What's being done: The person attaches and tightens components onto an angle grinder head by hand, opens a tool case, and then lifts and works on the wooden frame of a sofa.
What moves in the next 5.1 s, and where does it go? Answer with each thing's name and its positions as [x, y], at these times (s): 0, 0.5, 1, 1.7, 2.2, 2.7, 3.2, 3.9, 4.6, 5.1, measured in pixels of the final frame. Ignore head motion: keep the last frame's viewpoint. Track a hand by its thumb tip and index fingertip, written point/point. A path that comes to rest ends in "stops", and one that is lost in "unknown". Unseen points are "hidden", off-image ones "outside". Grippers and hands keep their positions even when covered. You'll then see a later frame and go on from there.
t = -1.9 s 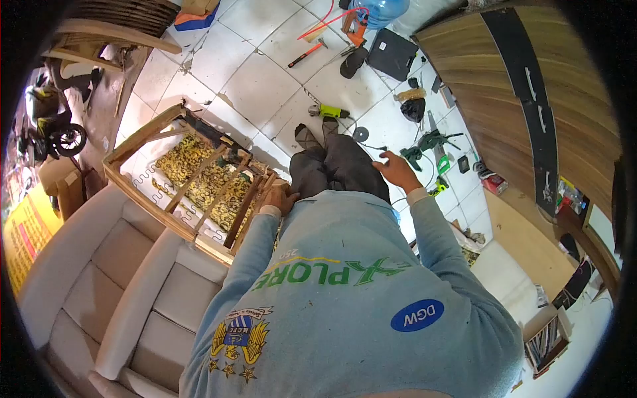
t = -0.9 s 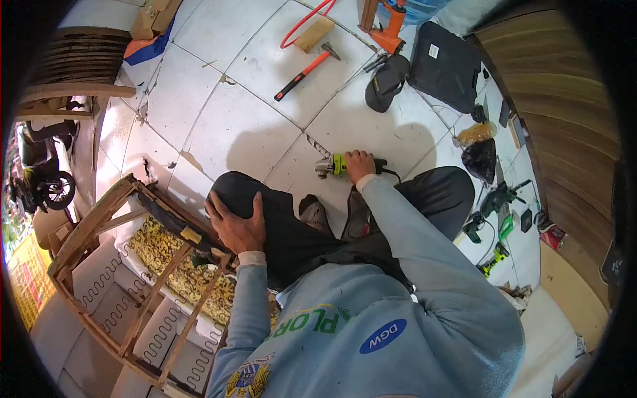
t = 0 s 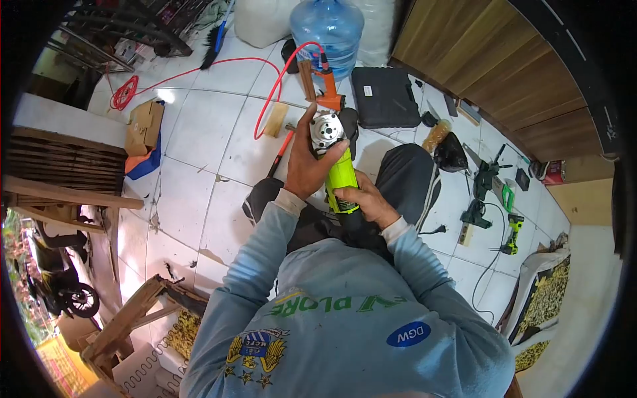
lime green angle grinder: [337, 162] [355, 179] [383, 188] [379, 189] [385, 188] [389, 183] [396, 193] [383, 187] [403, 202] [398, 206]
left hand: [347, 147]/[313, 106] [370, 168]/[343, 126] [397, 173]/[385, 134] [379, 167]/[375, 135] [383, 172]/[385, 139] [382, 170]/[378, 150] [377, 172]/[379, 156] [354, 161]/[360, 155] [384, 188]/[385, 171] [378, 197]/[377, 177]
right hand: [338, 194]/[328, 177] [355, 207]/[344, 193] [376, 211]/[368, 198] [374, 210]/[365, 196] [373, 215]/[371, 195] [369, 207]/[384, 188] [377, 211]/[412, 184] [378, 216]/[403, 174] [386, 214]/[417, 182] [382, 219]/[408, 184]

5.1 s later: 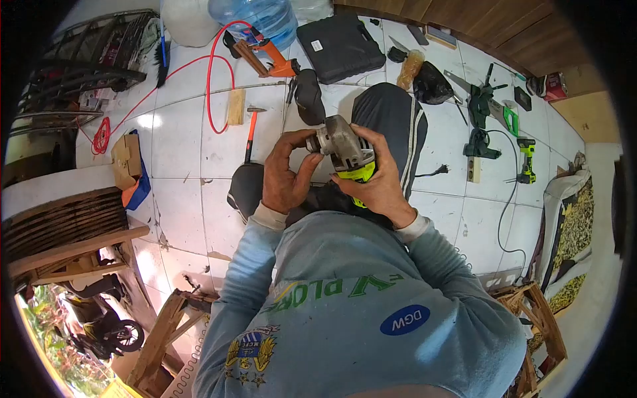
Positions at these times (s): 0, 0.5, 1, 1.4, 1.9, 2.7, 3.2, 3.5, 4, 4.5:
lime green angle grinder: [349, 158] [356, 160] [361, 154] [351, 160] [350, 163] [334, 169] [347, 159] [353, 149] [360, 150] [363, 149]
left hand: [318, 155]/[310, 132] [326, 161]/[318, 136] [340, 143]/[325, 137] [316, 165]/[311, 131] [321, 145]/[312, 143] [301, 141]/[303, 177] [312, 146]/[303, 131] [319, 126]/[318, 125] [365, 132]/[364, 97] [381, 132]/[368, 106]
right hand: [335, 179]/[353, 129] [336, 179]/[357, 133] [338, 170]/[363, 135] [328, 176]/[354, 141] [330, 180]/[356, 144] [325, 185]/[344, 148] [329, 181]/[353, 143] [331, 166]/[356, 131] [372, 143]/[351, 120] [380, 140]/[353, 122]

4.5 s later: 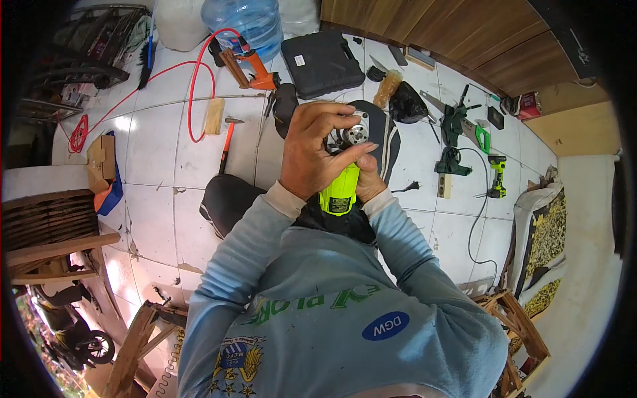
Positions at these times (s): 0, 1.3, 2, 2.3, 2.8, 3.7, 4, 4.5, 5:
lime green angle grinder: [343, 164] [355, 144] [362, 153] [368, 154] [366, 152] [362, 148] [360, 149] [352, 147] [345, 149]
left hand: [363, 148]/[353, 123] [318, 143]/[321, 109] [324, 156]/[328, 123] [330, 157]/[335, 123] [340, 153]/[338, 122] [340, 147]/[338, 118] [337, 148]/[335, 121] [327, 147]/[325, 126] [320, 145]/[316, 120]
right hand: [359, 156]/[334, 138] [328, 155]/[372, 121] [332, 165]/[380, 133] [338, 167]/[383, 134] [339, 164]/[380, 129] [335, 162]/[374, 126] [332, 161]/[374, 123] [326, 159]/[372, 117] [320, 163]/[364, 116]

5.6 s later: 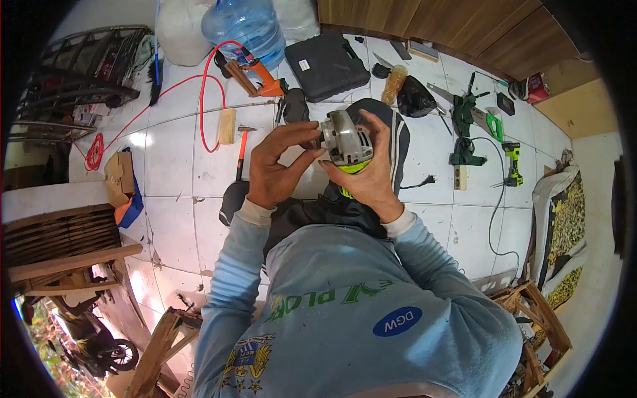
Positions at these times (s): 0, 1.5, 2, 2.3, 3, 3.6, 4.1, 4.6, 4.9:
lime green angle grinder: [347, 148] [345, 151] [342, 151] [340, 151] [329, 154] [332, 157] [319, 165] [302, 169] [297, 184]
left hand: [319, 152]/[314, 129] [317, 142]/[314, 134] [307, 133]/[313, 150] [301, 137]/[308, 139] [291, 144]/[298, 151] [296, 137]/[305, 150] [299, 183]/[303, 168] [282, 176]/[273, 164] [289, 201]/[291, 193]
right hand: [325, 166]/[362, 114] [325, 167]/[353, 132] [320, 168]/[347, 132] [323, 167]/[348, 133] [311, 175]/[330, 132] [313, 174]/[336, 134] [306, 186]/[323, 149] [297, 191]/[309, 151] [297, 206]/[303, 166]

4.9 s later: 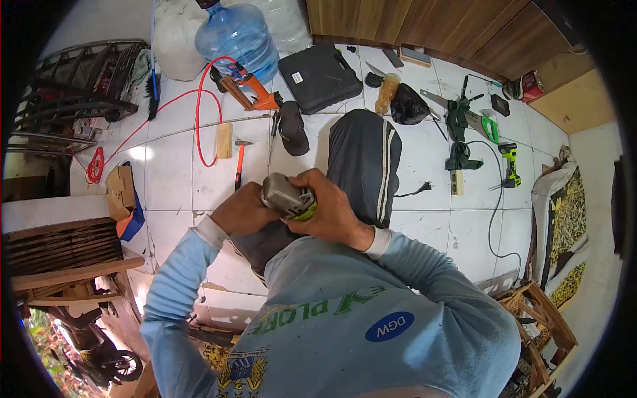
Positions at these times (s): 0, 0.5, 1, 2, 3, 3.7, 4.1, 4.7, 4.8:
lime green angle grinder: [290, 199] [281, 225] [281, 187] [363, 182] [362, 178] [366, 179] [366, 178] [357, 180] [353, 184]
left hand: [282, 216]/[285, 207] [278, 252]/[283, 237] [265, 186]/[257, 168] [360, 169]/[353, 139] [375, 169]/[359, 131] [377, 174]/[364, 133] [377, 173]/[366, 130] [368, 164]/[358, 139] [361, 160]/[353, 142]
right hand: [290, 221]/[294, 182] [293, 250]/[281, 207] [283, 209]/[284, 159] [359, 187]/[374, 158] [383, 153]/[386, 161] [388, 167]/[392, 151] [387, 166]/[391, 152] [375, 160]/[382, 165] [367, 166]/[376, 166]

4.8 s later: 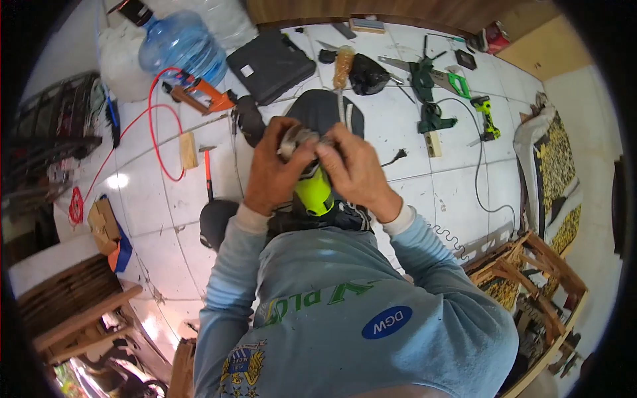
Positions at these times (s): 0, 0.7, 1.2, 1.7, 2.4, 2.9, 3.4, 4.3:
lime green angle grinder: [309, 171] [320, 175] [330, 179] [396, 201] [395, 194] [366, 176] [364, 179] [340, 174]
left hand: [312, 144]/[300, 126] [315, 154]/[321, 128] [329, 161]/[327, 137] [399, 179]/[408, 163] [395, 174]/[407, 154] [378, 165]/[382, 139] [381, 164]/[386, 141] [360, 153]/[354, 126]
right hand: [318, 149]/[330, 146] [318, 150]/[332, 142] [327, 169]/[334, 145] [402, 182]/[411, 178] [397, 181]/[407, 164] [385, 167]/[382, 150] [385, 170]/[383, 148] [363, 155]/[362, 131]

